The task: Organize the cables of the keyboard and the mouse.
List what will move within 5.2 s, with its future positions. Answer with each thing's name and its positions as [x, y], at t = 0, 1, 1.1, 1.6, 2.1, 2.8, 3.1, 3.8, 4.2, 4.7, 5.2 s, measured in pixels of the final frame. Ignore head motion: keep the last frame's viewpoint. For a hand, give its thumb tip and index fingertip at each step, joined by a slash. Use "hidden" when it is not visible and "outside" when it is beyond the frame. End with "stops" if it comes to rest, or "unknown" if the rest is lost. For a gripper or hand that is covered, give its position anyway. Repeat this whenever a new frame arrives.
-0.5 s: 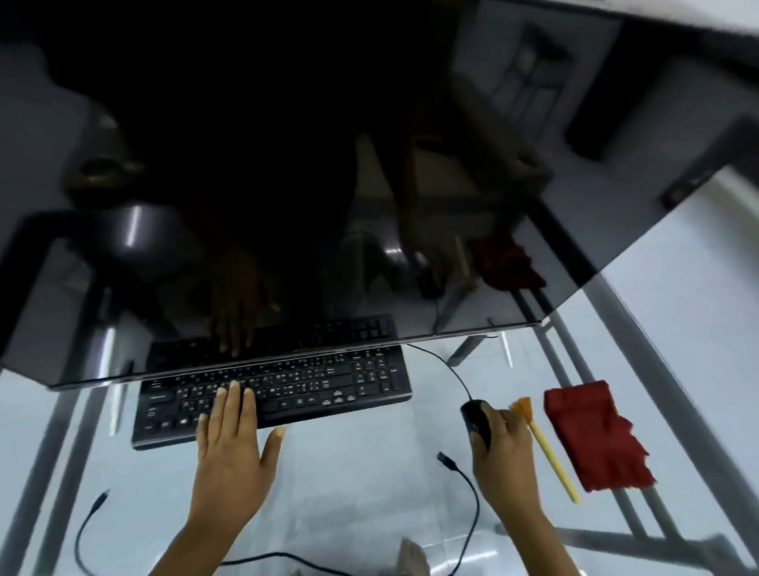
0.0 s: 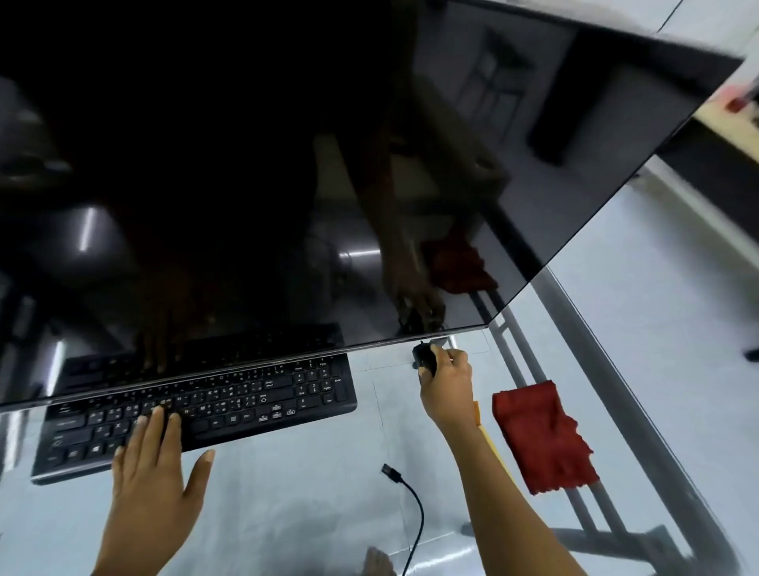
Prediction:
black USB cable: [421, 517] outside outside outside [329, 494] [27, 331] hidden outside outside outside [127, 402]
left hand: [210, 454]/[172, 424] outside outside outside unknown
right hand: [426, 366]/[434, 347] [281, 429]/[278, 399] [237, 428]/[236, 397] outside [88, 307]/[96, 394] unknown

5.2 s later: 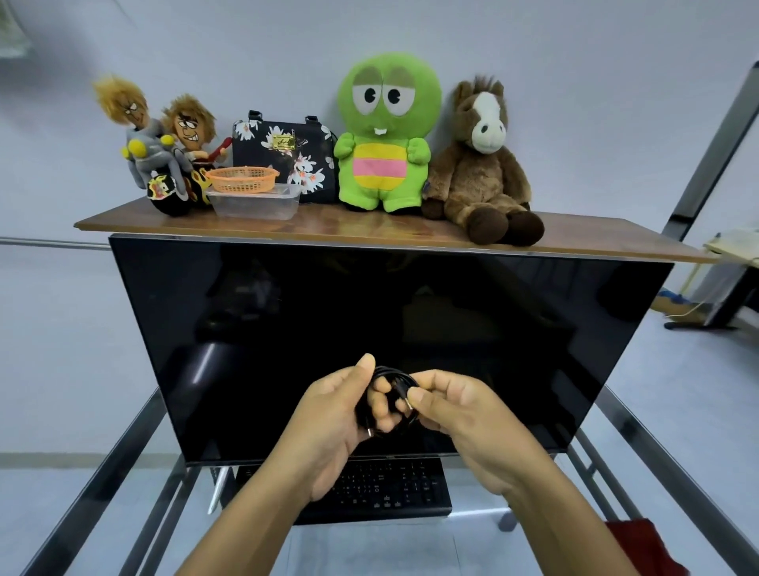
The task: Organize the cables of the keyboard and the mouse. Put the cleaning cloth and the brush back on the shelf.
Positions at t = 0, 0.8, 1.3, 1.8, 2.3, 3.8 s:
black USB cable: [389, 398] [485, 483] [471, 481] [472, 481] [472, 481] hidden
red cleaning cloth: [644, 549] [644, 549] [644, 549] [644, 549] [657, 556] [666, 190]
yellow brush: [574, 555] [574, 555] [574, 555] [574, 555] [598, 568] [579, 216]
left hand: [371, 355]/[393, 391] [465, 489]/[467, 476] [458, 508]/[458, 485] [552, 510]/[531, 511] [578, 527]/[572, 536] [560, 200]/[554, 219]
right hand: [410, 390]/[392, 394] [508, 485]/[502, 485] [492, 487]/[489, 491] [603, 496]/[597, 482] [639, 525]/[642, 522] [629, 154]/[625, 160]

